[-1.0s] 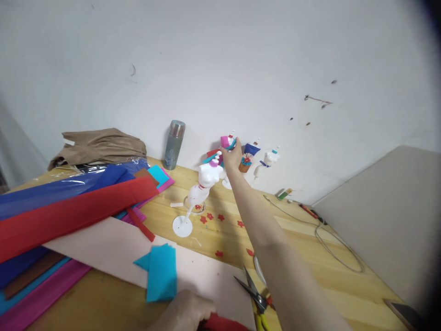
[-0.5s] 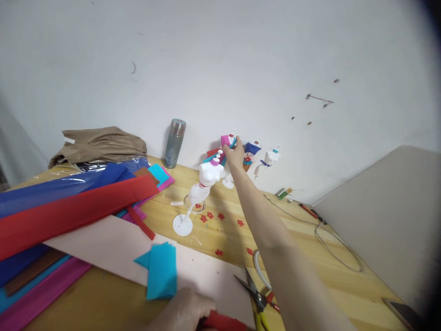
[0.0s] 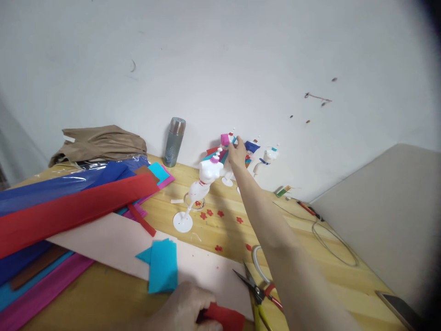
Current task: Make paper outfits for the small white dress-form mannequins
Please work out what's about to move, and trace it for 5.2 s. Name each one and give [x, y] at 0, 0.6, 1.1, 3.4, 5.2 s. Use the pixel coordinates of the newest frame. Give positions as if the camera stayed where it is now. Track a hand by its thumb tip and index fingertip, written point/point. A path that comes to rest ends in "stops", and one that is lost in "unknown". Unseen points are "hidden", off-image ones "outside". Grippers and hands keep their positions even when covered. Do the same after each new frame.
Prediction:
mannequin in pink, teal and red paper dress: [223, 151] [224, 152] [224, 152] hidden outside
small red paper piece: [224, 317] [221, 319] [218, 311] [211, 324] [213, 321]
left hand: outside/[206, 327] [215, 328]/outside [217, 329]/outside [213, 302]/[221, 294] [276, 303]/[255, 283]

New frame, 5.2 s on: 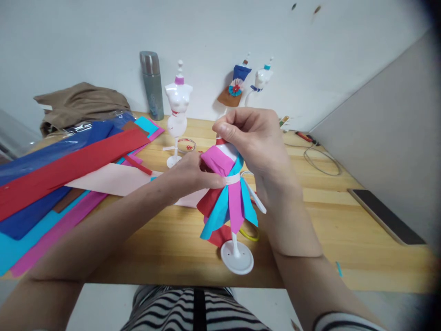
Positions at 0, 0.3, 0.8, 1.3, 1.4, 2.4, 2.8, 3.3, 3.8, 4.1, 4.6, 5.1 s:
mannequin in pink, teal and red paper dress: [229, 188] [228, 188] [230, 187] [230, 184] [230, 182] [210, 106] [205, 88] [204, 89] [208, 92] stops
small red paper piece: [220, 236] [220, 236] [220, 236] [220, 236] [220, 236] [220, 236] [220, 236] [220, 236] [220, 236] [220, 236] [200, 229] [194, 226]
left hand: [229, 183]/[216, 176] [223, 181]/[210, 181] [232, 181]/[221, 177] [230, 186]/[228, 164] [229, 181]/[226, 157] [140, 101]/[146, 98] [145, 103]/[150, 99] [142, 103]/[147, 99] [123, 83]/[128, 111] [179, 135]/[172, 164] [204, 200]/[196, 209] [197, 201]/[192, 202]
right hand: [210, 122]/[220, 136] [210, 127]/[218, 139] [214, 121]/[225, 135] [226, 113]/[237, 129] [230, 112]/[241, 127] unknown

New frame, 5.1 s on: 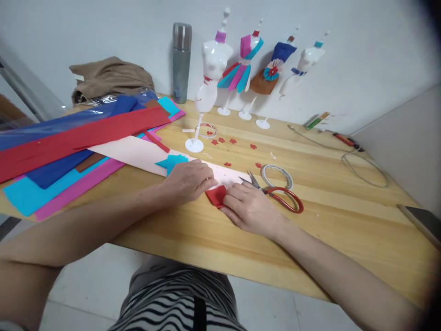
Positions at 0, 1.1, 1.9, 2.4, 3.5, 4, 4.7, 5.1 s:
small red paper piece: [216, 196] [210, 172] [209, 179] [210, 178] [211, 180] [211, 177] [212, 173] [212, 171]
left hand: [216, 180]/[208, 182] [220, 164]/[208, 175] [213, 165]/[205, 168] [212, 155]/[200, 170] [213, 163]/[205, 172] [211, 159]/[204, 174] [206, 161]/[208, 164] [205, 158]/[205, 162]
right hand: [220, 207]/[227, 209] [212, 155]/[219, 171] [213, 162]/[218, 177] [211, 163]/[218, 174] [209, 164]/[217, 174] [212, 161]/[219, 174] [215, 159]/[221, 165] [218, 158]/[220, 161]

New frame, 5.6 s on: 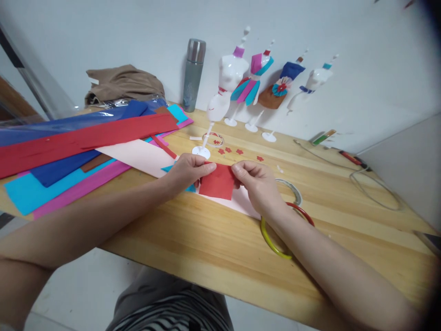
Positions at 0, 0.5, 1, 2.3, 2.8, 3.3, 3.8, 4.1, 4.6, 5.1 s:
small red paper piece: [217, 181] [218, 180] [217, 185] [222, 159] stops
left hand: [216, 167]/[208, 179] [218, 172]/[212, 175] [220, 172]/[215, 174] [208, 149]/[213, 152] [220, 165]/[214, 168] [217, 166]/[211, 163] [216, 164]/[210, 166] [215, 166]/[209, 166] [213, 165]/[214, 160] [211, 164]/[210, 164]
right hand: [230, 164]/[231, 177] [228, 166]/[231, 176] [231, 163]/[232, 183] [230, 167]/[234, 171] [229, 168]/[231, 169] [227, 169]/[234, 171] [228, 167]/[233, 174] [226, 169]/[233, 174] [227, 171]/[231, 164] [228, 170]/[229, 169]

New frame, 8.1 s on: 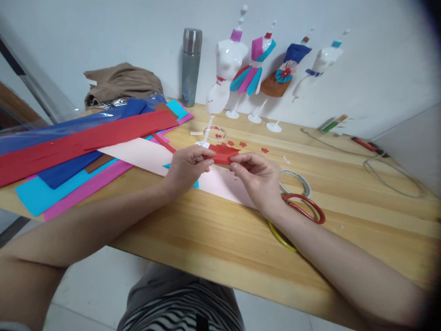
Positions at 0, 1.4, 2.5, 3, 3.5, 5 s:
small red paper piece: [223, 154] [221, 158] [222, 161] [222, 162] [222, 163] [172, 135]
left hand: [212, 161]/[215, 158] [212, 160]/[208, 161] [212, 161]/[212, 162] [214, 163]/[210, 163] [212, 165]/[216, 156] [173, 142]/[176, 131]
right hand: [228, 164]/[230, 160] [228, 165]/[232, 164] [227, 164]/[230, 163] [228, 165]/[230, 157] [228, 164]/[227, 162] [240, 191]/[242, 199]

